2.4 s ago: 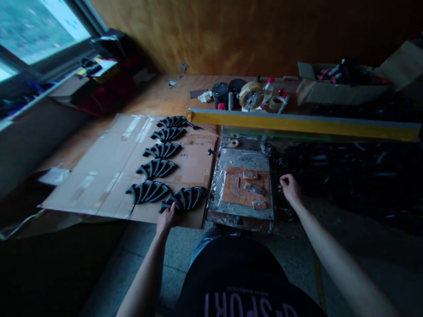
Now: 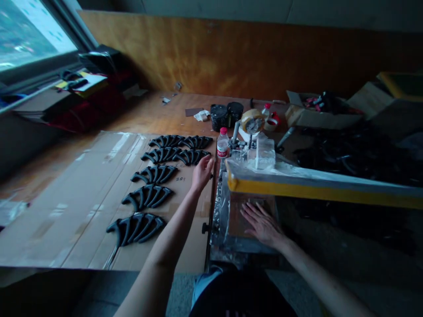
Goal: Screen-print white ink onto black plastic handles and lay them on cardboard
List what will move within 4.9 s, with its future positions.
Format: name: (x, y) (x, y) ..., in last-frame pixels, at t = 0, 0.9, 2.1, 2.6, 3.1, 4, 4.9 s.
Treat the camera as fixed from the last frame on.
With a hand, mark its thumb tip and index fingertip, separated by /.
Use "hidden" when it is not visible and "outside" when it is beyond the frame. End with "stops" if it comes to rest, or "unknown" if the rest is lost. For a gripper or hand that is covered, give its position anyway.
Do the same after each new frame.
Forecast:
screen printing frame: (297, 179) (256, 215) (292, 167) (292, 167) (292, 167) (278, 231) (258, 217)
squeegee: (265, 154) (254, 197) hidden hidden hidden (265, 179) (262, 222)
black plastic handle: hidden hidden (259, 215) (240, 216) (211, 217) stops
right hand: (248, 228)/(241, 214) (263, 206)/(258, 206) (258, 213)/(261, 211) (302, 211)/(298, 207) (300, 213)/(294, 205) unknown

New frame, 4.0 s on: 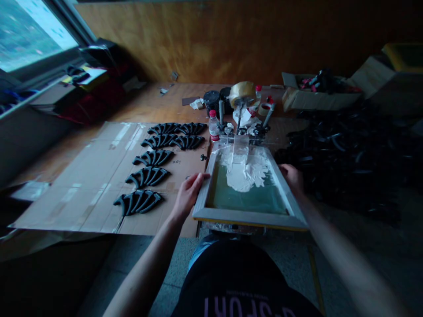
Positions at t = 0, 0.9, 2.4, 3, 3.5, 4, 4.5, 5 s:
screen printing frame: (246, 187) (240, 186) (263, 132) (263, 132) (242, 186) (241, 184) (242, 185) (271, 131)
squeegee: (241, 148) (239, 187) hidden hidden (240, 156) (242, 193) (239, 164) hidden
left hand: (203, 174)/(209, 174) (213, 191)/(211, 186) unknown

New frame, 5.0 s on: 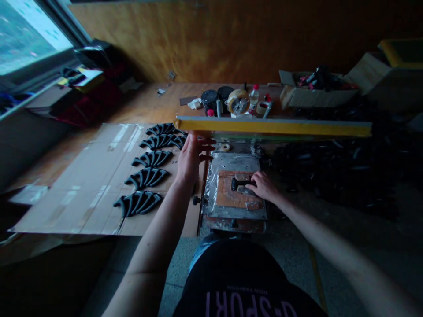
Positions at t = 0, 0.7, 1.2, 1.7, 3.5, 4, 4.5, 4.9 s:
screen printing frame: (264, 129) (264, 129) (264, 129) (241, 185) (267, 129) stops
black plastic handle: (239, 183) (181, 188) stops
black plastic handle: hidden hidden (242, 186) hidden (237, 184) (176, 192) stops
black plastic handle: hidden hidden hidden hidden hidden hidden (294, 187) (243, 186)
left hand: (192, 135)/(204, 136) (181, 188)/(183, 196) (190, 144)/(199, 148) (206, 183)/(209, 180) (225, 180)/(232, 185) (178, 193)/(183, 202) (181, 192)/(180, 205) (188, 163)/(193, 165)
right hand: (251, 180)/(255, 179) (291, 177)/(296, 180) (245, 184)/(240, 182) (272, 169)/(268, 165) (242, 186)/(243, 187) (292, 181)/(285, 182) (298, 180)/(288, 180) (249, 185)/(241, 182)

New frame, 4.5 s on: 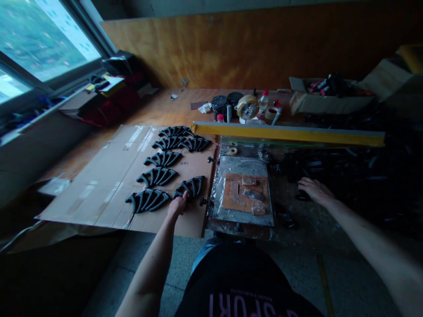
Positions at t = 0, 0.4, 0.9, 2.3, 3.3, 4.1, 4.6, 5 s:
screen printing frame: (278, 136) (278, 136) (254, 187) (262, 160) (220, 128) stops
black plastic handle: (201, 184) (201, 184) (201, 184) (201, 184) (201, 184) (200, 182) (196, 158) (206, 157)
black plastic handle: (196, 186) (196, 186) (196, 186) (196, 186) (196, 186) (195, 185) (189, 159) (201, 157)
black plastic handle: (192, 188) (192, 188) (192, 188) (192, 188) (192, 188) (188, 186) (182, 159) (195, 156)
black plastic handle: (186, 188) (183, 190) (180, 192) (180, 192) (180, 192) (180, 190) (175, 163) (189, 155)
black plastic handle: (303, 195) (250, 190) hidden (248, 188) (173, 199) (173, 199) (168, 167) (181, 156)
left hand: (188, 192)/(187, 205) (198, 164)/(201, 166) (210, 175)/(216, 175) (204, 146)/(215, 149) (180, 198)/(185, 210) (200, 193)/(193, 191) (195, 168)/(189, 165) (201, 163)/(196, 160)
right hand: (307, 188)/(297, 187) (256, 190)/(248, 186) unknown

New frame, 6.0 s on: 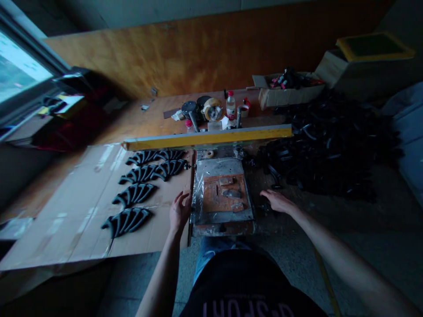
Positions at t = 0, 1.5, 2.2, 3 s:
screen printing frame: (213, 139) hidden (220, 189) (215, 140)
squeegee: (215, 127) (215, 127) (214, 193) (206, 128)
right hand: (269, 203)/(260, 198) (229, 163)/(226, 153) (224, 194)/(220, 195) (230, 187)/(233, 186)

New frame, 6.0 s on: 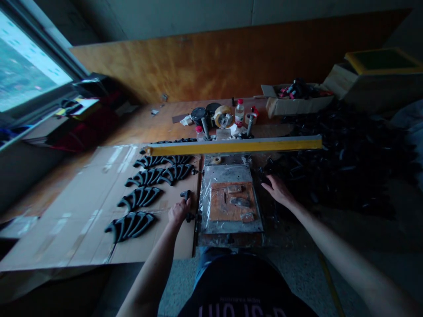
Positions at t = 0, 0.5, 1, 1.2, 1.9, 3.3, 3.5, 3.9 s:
screen printing frame: (233, 147) (233, 147) (229, 196) (229, 198) (229, 197) (245, 142) stops
squeegee: (220, 135) (220, 135) (220, 135) (220, 135) (227, 207) hidden hidden hidden
black plastic handle: (266, 181) (228, 196) hidden hidden hidden hidden (178, 204) (174, 210)
black plastic handle: hidden hidden hidden hidden hidden hidden (252, 182) (227, 194)
left hand: (191, 201)/(187, 204) (180, 171)/(187, 173) (189, 187)/(198, 185) (202, 199)/(200, 192) (204, 201)/(202, 195) unknown
right hand: (262, 186)/(260, 180) (232, 196)/(226, 195) (256, 177)/(252, 179) (241, 170)/(241, 157) (235, 202)/(230, 204) (272, 197)/(277, 189) (254, 188)/(251, 178) (230, 198)/(225, 196)

